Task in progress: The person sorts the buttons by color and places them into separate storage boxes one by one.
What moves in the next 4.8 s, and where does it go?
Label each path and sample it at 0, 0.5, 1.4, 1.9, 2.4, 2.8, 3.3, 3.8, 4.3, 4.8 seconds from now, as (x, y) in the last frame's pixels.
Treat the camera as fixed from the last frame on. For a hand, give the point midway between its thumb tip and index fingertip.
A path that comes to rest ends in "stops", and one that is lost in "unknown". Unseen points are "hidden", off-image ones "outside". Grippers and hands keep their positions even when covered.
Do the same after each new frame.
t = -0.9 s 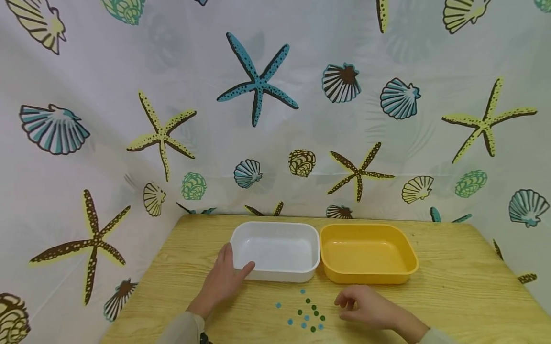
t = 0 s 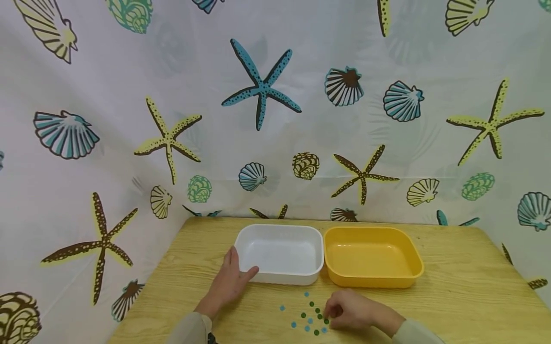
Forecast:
small green button: (326, 321) (326, 322) (327, 322) (330, 311) (327, 298) (322, 283) (317, 270) (313, 264) (309, 261) (308, 257)
right hand: (307, 306) (305, 306) (308, 306) (311, 297) (307, 284) (302, 270) (297, 261) (294, 254) (291, 252) (290, 248)

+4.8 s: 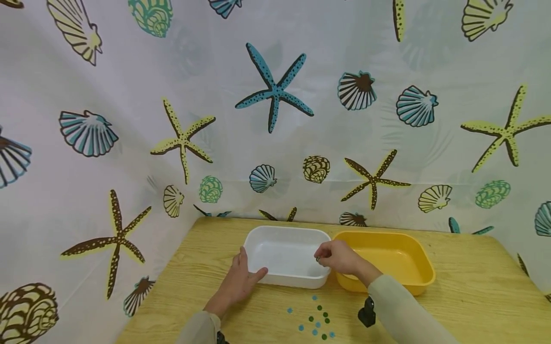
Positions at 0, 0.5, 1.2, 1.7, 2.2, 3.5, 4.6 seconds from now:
small green button: (317, 260) (318, 254) (318, 250) (318, 249) (315, 264) stops
right hand: (299, 251) (299, 247) (299, 243) (299, 242) (301, 241) (310, 290) (306, 305)

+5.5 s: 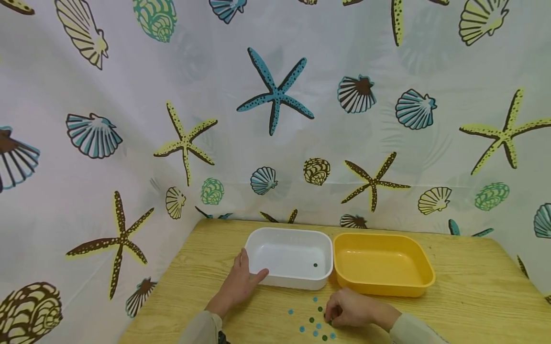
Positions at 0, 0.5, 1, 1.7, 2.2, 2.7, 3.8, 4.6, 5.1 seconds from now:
small green button: (329, 322) (333, 323) (334, 313) (330, 290) (325, 276) (324, 264) (321, 249) (320, 244) (322, 259)
right hand: (310, 307) (313, 307) (315, 298) (309, 278) (306, 264) (306, 254) (303, 241) (301, 236) (302, 235)

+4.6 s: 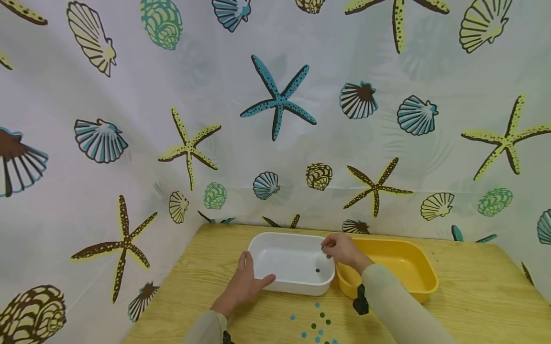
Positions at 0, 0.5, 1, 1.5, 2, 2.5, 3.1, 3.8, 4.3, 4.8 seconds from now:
small green button: (323, 248) (325, 264) stops
small green button: (327, 342) (327, 342) (327, 342) (327, 342) (327, 342) (327, 342) (327, 342) (327, 342) (328, 342) (329, 330)
right hand: (304, 241) (304, 239) (308, 247) (308, 273) (307, 308) (307, 322) (306, 323) (305, 323) (307, 324) (310, 312)

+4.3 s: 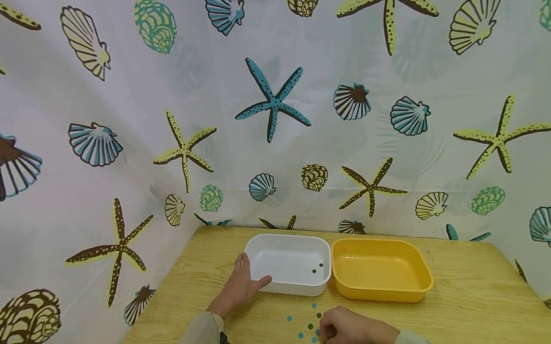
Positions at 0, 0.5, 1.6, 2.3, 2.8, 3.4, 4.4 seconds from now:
small green button: (325, 342) (325, 330) (318, 283) (312, 271) (311, 268) (310, 266) (306, 262)
right hand: (304, 324) (306, 312) (298, 272) (295, 261) (293, 258) (291, 257) (289, 253)

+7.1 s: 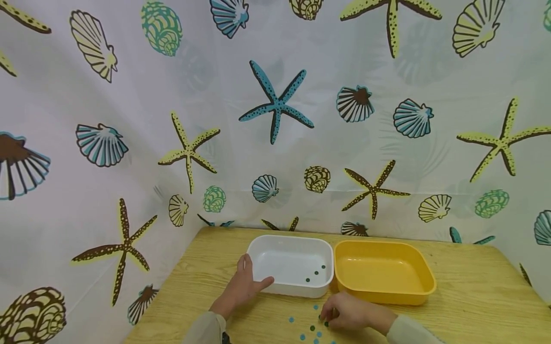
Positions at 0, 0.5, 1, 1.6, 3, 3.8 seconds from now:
small green button: (326, 324) (326, 324) (327, 324) (328, 324) (323, 297) (317, 285)
right hand: (306, 307) (305, 309) (306, 309) (308, 309) (304, 285) (299, 272)

